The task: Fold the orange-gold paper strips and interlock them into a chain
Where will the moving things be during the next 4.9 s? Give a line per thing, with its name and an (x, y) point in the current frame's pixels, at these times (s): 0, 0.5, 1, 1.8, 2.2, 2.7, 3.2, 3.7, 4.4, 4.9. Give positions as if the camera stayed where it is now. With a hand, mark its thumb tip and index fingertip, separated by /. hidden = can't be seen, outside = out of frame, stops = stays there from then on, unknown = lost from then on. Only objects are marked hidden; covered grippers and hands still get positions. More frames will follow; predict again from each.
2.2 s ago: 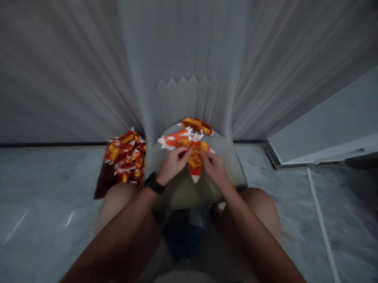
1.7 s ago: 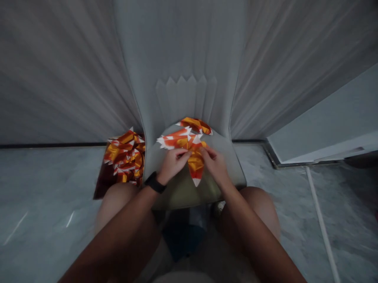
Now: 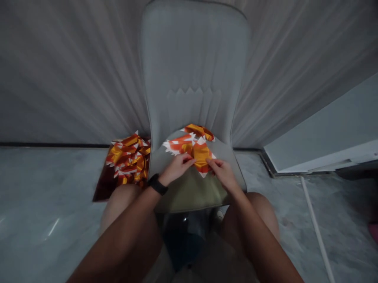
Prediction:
orange-gold paper strip: (202, 156) (212, 130) (198, 127) stops
orange-gold paper strip: hidden (199, 154) (198, 154) (209, 165) (214, 195) (204, 182) (188, 161) (191, 165) (193, 174) (200, 164)
left hand: (197, 160)/(195, 165) (187, 151)/(187, 157) (179, 147)/(181, 150) (211, 171)/(208, 161) (217, 185)/(216, 173) (204, 176)/(205, 165) (185, 160)/(183, 162) (187, 164)/(185, 168) (187, 164)/(186, 166) (196, 165)/(194, 167)
right hand: (207, 158)/(205, 166) (217, 128)/(218, 132) (206, 156)/(207, 152) (211, 175)/(205, 170) (214, 196)/(210, 180) (209, 184)/(205, 176) (196, 161)/(192, 164) (195, 161)/(193, 166) (196, 165)/(194, 171) (205, 155)/(201, 161)

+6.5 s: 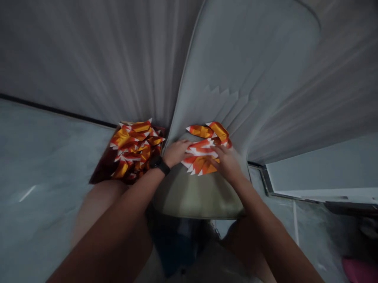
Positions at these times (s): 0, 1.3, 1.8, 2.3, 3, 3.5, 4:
orange-gold paper strip: (207, 153) (243, 174) (227, 166) (229, 162) (227, 164) (225, 161) (227, 164)
left hand: (193, 154)/(195, 145) (241, 182)/(242, 167) (225, 167)/(224, 158) (230, 166)/(227, 155) (226, 167)/(226, 157) (223, 166)/(223, 159) (223, 160)/(221, 161)
right hand: (208, 156)/(208, 145) (250, 172)/(240, 167) (229, 164)/(226, 156) (234, 162)/(228, 155) (230, 162)/(226, 156) (229, 162)/(223, 158) (235, 160)/(229, 158)

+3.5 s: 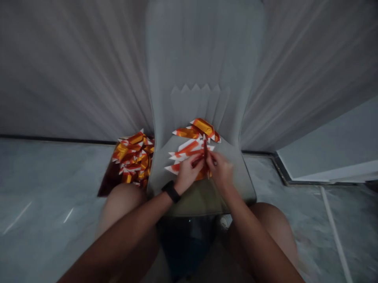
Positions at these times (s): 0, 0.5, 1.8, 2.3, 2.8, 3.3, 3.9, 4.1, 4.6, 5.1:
orange-gold paper strip: (206, 155) (207, 158) (204, 153) (207, 151) (204, 158) (207, 164) (203, 160) (205, 158) (224, 155) (223, 154)
orange-gold paper strip: hidden hidden hidden hidden hidden hidden hidden hidden (198, 170) (190, 171)
left hand: (204, 160)/(205, 153) (201, 154)/(203, 156) (200, 153)/(199, 155) (203, 159)/(200, 162) (201, 153)/(199, 155) (201, 154)/(199, 160) (198, 149)/(195, 157) (200, 150)/(196, 159) (185, 151)/(181, 159) (179, 148)/(178, 152)
right hand: (208, 155)/(205, 152) (214, 152)/(211, 151) (208, 159)/(206, 165) (212, 157)/(212, 165) (209, 157)/(205, 161) (211, 154)/(207, 157) (210, 157)/(207, 161) (211, 155)/(210, 162) (235, 153)/(234, 155) (197, 179)/(194, 168)

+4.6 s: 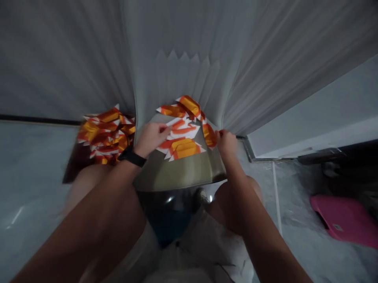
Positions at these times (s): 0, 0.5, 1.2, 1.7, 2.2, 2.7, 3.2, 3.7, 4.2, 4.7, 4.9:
orange-gold paper strip: (185, 147) (177, 149) (181, 132) (186, 120) (190, 119) (190, 120) (188, 125) (188, 131) (189, 135) (188, 137) (186, 134)
left hand: (173, 127)/(168, 136) (165, 124)/(164, 130) (183, 132)/(183, 126) (187, 122)/(188, 119) (187, 122)/(188, 120) (186, 121)/(188, 119) (186, 126)/(188, 126) (183, 124)/(184, 127) (186, 127)/(187, 131) (185, 122)/(185, 128) (184, 119)/(181, 127)
right hand: (218, 132)/(217, 135) (182, 157)/(180, 148) (182, 138)/(181, 128) (188, 129)/(185, 119) (190, 127)/(191, 115) (189, 127)/(191, 115) (191, 130)/(187, 122) (195, 128)/(191, 130) (195, 124)/(190, 128) (191, 127)/(189, 132) (189, 130)/(189, 135)

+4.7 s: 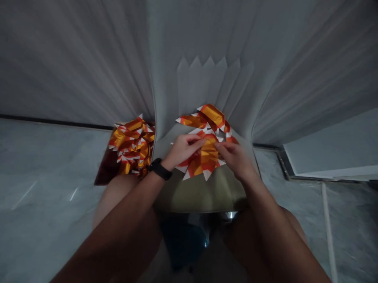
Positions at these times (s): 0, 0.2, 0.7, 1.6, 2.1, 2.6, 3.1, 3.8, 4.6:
orange-gold paper strip: (209, 154) (207, 149) (209, 144) (207, 142) (209, 140) (233, 108) (232, 120) stops
orange-gold paper strip: hidden hidden hidden hidden hidden (200, 148) (200, 148) (204, 140) (203, 134)
left hand: (207, 139)/(206, 144) (206, 135)/(202, 142) (214, 151)/(208, 156) (211, 150)/(208, 156) (208, 148)/(205, 155) (201, 140)/(198, 148) (182, 133)/(182, 135) (192, 137)/(190, 126) (204, 136)/(205, 126)
right hand: (214, 143)/(210, 148) (211, 147)/(210, 152) (218, 141)/(218, 148) (217, 144)/(216, 152) (218, 143)/(218, 153) (244, 92)/(250, 91) (213, 149)/(209, 144) (218, 138)/(217, 136) (203, 145)/(207, 138)

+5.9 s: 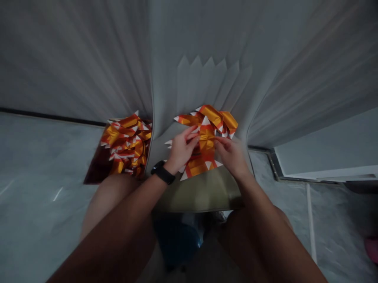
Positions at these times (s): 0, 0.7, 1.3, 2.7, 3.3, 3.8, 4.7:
orange-gold paper strip: (207, 141) (210, 144) (210, 141) (213, 130) (227, 114) (223, 104) (243, 116)
left hand: (201, 136)/(198, 124) (206, 137)/(203, 142) (204, 135)/(200, 143) (206, 145)/(203, 152) (192, 137)/(192, 144) (193, 139)/(192, 146) (192, 172)/(193, 165)
right hand: (214, 141)/(210, 138) (216, 135)/(214, 146) (212, 139)/(213, 149) (216, 139)/(218, 153) (239, 128)/(237, 134) (233, 116)/(234, 117) (201, 178)/(200, 163)

